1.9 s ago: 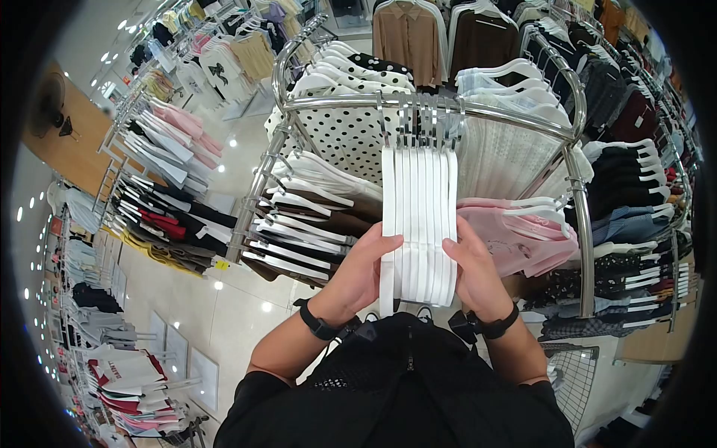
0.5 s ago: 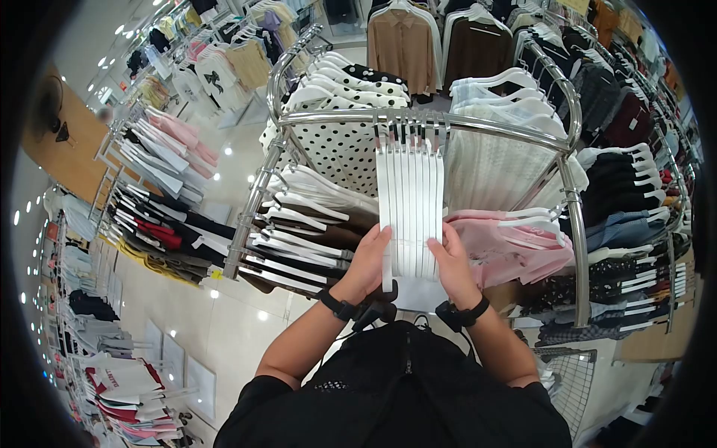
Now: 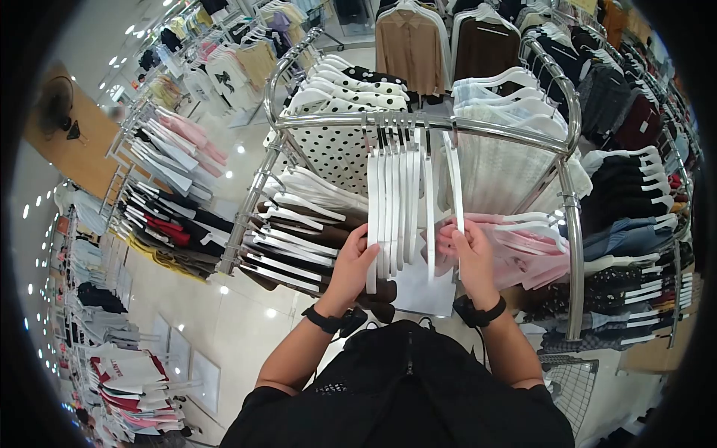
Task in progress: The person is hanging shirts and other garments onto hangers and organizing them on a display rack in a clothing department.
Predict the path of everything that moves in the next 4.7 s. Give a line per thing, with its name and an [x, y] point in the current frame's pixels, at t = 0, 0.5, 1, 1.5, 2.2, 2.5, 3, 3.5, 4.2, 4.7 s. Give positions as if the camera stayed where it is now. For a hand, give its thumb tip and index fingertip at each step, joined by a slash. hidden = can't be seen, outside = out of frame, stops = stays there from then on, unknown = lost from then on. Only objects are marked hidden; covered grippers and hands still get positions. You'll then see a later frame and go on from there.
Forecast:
white hanger: [455, 185] [470, 203] [436, 306] [412, 406] [528, 442] outside outside outside outside outside
gray printed T-shirt: hidden hidden [510, 414] [510, 414] [510, 414] [519, 414] [524, 421] [486, 445] [436, 442] outside
left hand: [376, 242]/[374, 224] [354, 268]/[351, 254] [366, 327]/[362, 306] [375, 371]/[390, 376] [504, 414]/[504, 411] [546, 406]/[553, 392] [546, 426]/[550, 419] outside outside outside
right hand: [456, 229]/[450, 221] [459, 263]/[461, 266] [433, 343]/[435, 343] [430, 420]/[417, 422] outside outside outside outside outside outside

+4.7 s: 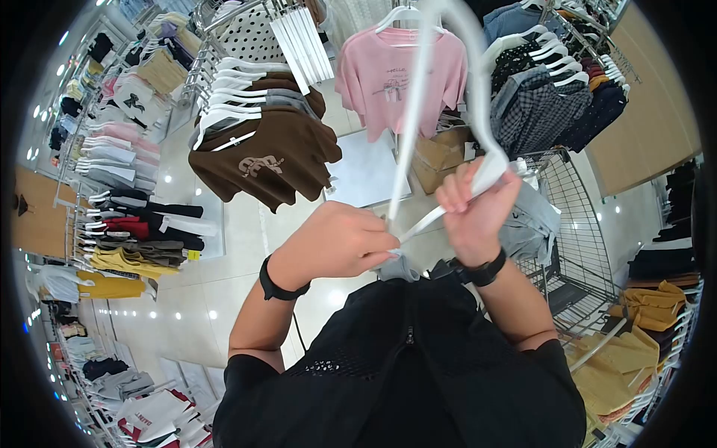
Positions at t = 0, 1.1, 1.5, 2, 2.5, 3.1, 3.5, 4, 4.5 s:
white hanger: [476, 140] [474, 216] [478, 167] [477, 147] [509, 136] [500, 200] [477, 184] [420, 170] [419, 142]
gray printed T-shirt: [398, 267] [460, 242] [471, 212] [492, 202] [484, 172] [504, 225] [487, 219] [417, 209] [422, 180]
left hand: [389, 255]/[386, 249] [457, 217]/[452, 212] [462, 192]/[458, 195] [511, 159]/[503, 148] [503, 143]/[501, 120] [492, 181]/[473, 179] [445, 176]/[433, 175] [404, 174]/[385, 182] [406, 149]/[388, 154]
right hand: [506, 159]/[471, 180] [484, 212]/[482, 212] [520, 187]/[519, 174] [526, 198]/[524, 188] [554, 173]/[557, 178] [581, 125]/[532, 126] [531, 142]/[486, 151] [428, 105]/[448, 126] [446, 82]/[434, 92]

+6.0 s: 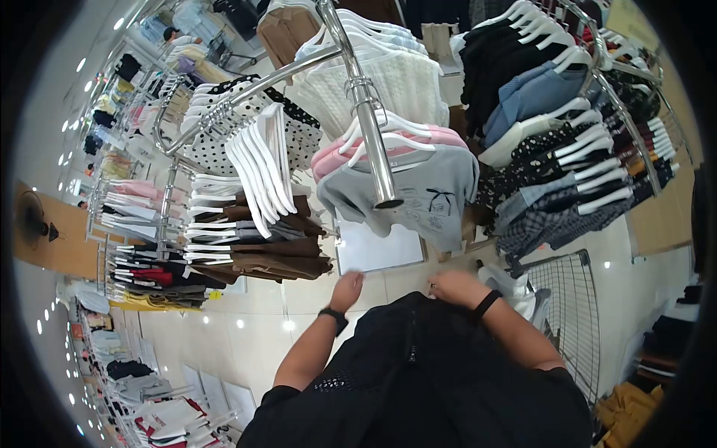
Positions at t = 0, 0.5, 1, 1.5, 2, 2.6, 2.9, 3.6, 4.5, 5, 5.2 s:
gray long-sleeved printed shirt: hidden [491, 325] [496, 339] [507, 345] [540, 380] [452, 413] [385, 409] [393, 421] [489, 419] [436, 409] [409, 410]
left hand: [360, 274]/[361, 274] [343, 359]/[344, 354] [363, 344]/[365, 346] [419, 362]/[417, 362] [514, 394]/[523, 383] [423, 403]/[442, 392] [383, 398]/[392, 373] [374, 402]/[382, 391] [422, 409]/[416, 404] [423, 421]/[416, 419] [346, 404]/[352, 396]
right hand: [432, 292]/[434, 284] [509, 344]/[527, 330] [511, 365]/[538, 358] [528, 368]/[538, 360] [521, 402]/[531, 395] [469, 412]/[467, 392] [389, 432]/[379, 429] [445, 441]/[430, 443] [574, 391]/[573, 385] [456, 390]/[454, 381] [466, 380]/[458, 377]

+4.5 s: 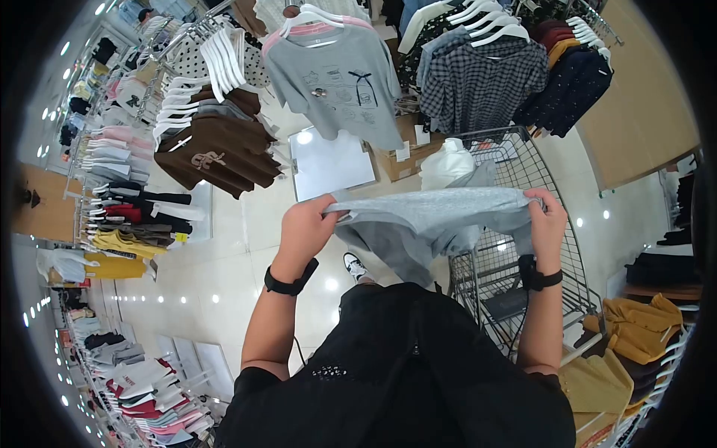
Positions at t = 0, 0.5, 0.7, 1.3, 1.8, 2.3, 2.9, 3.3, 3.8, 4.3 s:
white hanger: hidden hidden hidden hidden hidden hidden hidden hidden [237, 51] [229, 31]
gray long-sleeved printed shirt: [426, 222] [357, 209] [324, 201] [247, 190] [220, 226] [230, 216] [245, 198] [232, 162] [185, 127] [191, 119]
left hand: [340, 208]/[334, 207] [337, 210]/[330, 212] [259, 199]/[265, 191] [198, 183]/[196, 173] [217, 200]/[210, 193] [224, 205]/[226, 204] [246, 197]/[248, 193] [199, 172]/[204, 168] [174, 132]/[180, 133] [174, 122]/[182, 124]
right hand: [536, 202]/[530, 193] [381, 198]/[375, 183] [380, 160]/[369, 153] [312, 184]/[300, 175] [228, 206]/[228, 193] [213, 191]/[207, 190] [228, 177]/[225, 174] [270, 119]/[271, 122] [234, 57]/[239, 60] [235, 46]/[238, 48]

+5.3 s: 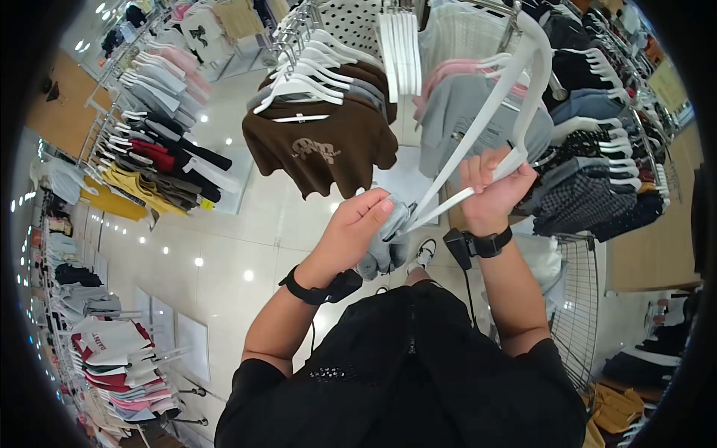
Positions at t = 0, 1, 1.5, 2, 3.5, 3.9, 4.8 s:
white hanger: [510, 140] [525, 310] [530, 299] [482, 260] [517, 96] stops
gray long-sleeved printed shirt: [387, 241] [489, 311] [493, 310] [459, 279] [494, 138] [484, 147] [484, 147]
gray printed shirt: [551, 293] [551, 293] [551, 293] [551, 293] hidden hidden [528, 301]
left hand: [389, 199]/[393, 210] [506, 297]/[496, 301] [500, 303]/[494, 294] [452, 270]/[445, 264] [491, 104]/[490, 90] [394, 252]/[388, 255] [398, 276]/[400, 277]
right hand: [526, 154]/[498, 168] [536, 307]/[536, 307] [537, 299]/[535, 296] [491, 268]/[495, 259] [534, 113]/[535, 106] [545, 175]/[561, 162] [553, 296]/[564, 297]

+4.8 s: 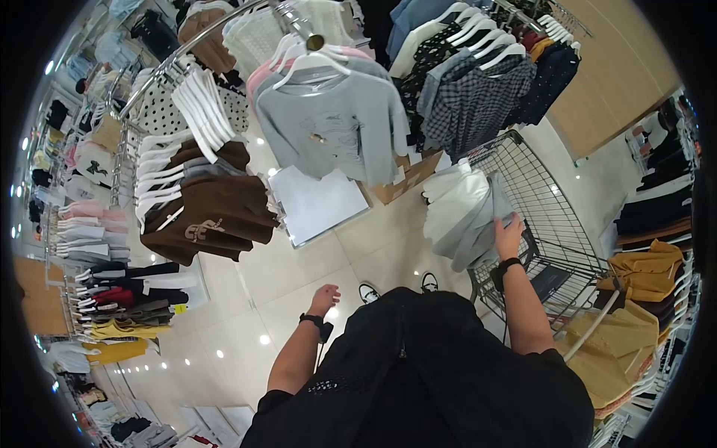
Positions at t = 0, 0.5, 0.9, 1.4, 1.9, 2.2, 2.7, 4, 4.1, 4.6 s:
gray printed shirt: [484, 230] [521, 222] [440, 236] [352, 235] [295, 238] [316, 239] [373, 247] [322, 292] [320, 295] [273, 271]
left hand: [334, 286]/[339, 285] [464, 255]/[457, 233] [428, 222]/[425, 203] [302, 239]/[293, 221] [261, 241]/[255, 214] [270, 243]/[266, 212] [349, 264]/[336, 238] [313, 287]/[294, 267] [308, 287]/[292, 267] [254, 269]/[248, 250]
right hand: [496, 218]/[510, 210] [511, 231]/[505, 226] [674, 268]/[669, 282] [667, 309]/[658, 313] unknown

